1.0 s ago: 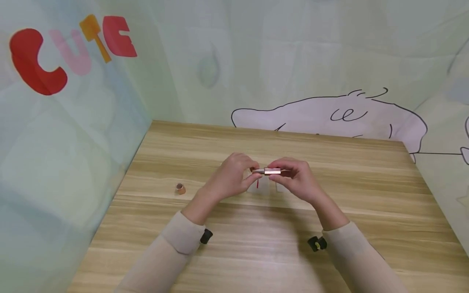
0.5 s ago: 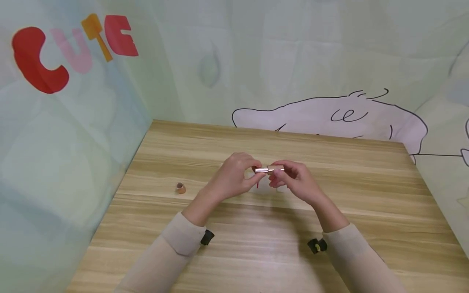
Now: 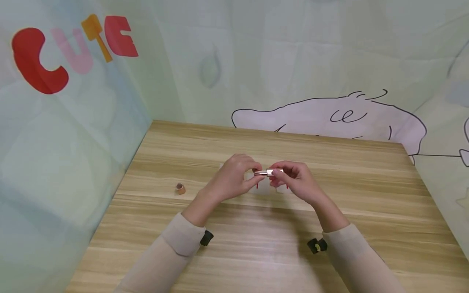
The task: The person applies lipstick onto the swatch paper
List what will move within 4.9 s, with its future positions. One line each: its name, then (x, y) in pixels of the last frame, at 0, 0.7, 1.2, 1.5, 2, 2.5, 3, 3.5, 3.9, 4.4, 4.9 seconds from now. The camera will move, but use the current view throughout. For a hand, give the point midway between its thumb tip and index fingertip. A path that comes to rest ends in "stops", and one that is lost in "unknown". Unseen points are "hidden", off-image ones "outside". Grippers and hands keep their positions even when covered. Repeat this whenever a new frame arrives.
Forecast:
rose gold lipstick cap: (180, 189) (180, 189) (180, 189) (180, 188) (179, 188) (183, 174) (204, 168) (231, 172) (242, 178) (249, 178) (255, 177)
left hand: (253, 176) (235, 174) (204, 172) (190, 176) (176, 189) (184, 176) (202, 171) (228, 177) (238, 182) (244, 182) (248, 180)

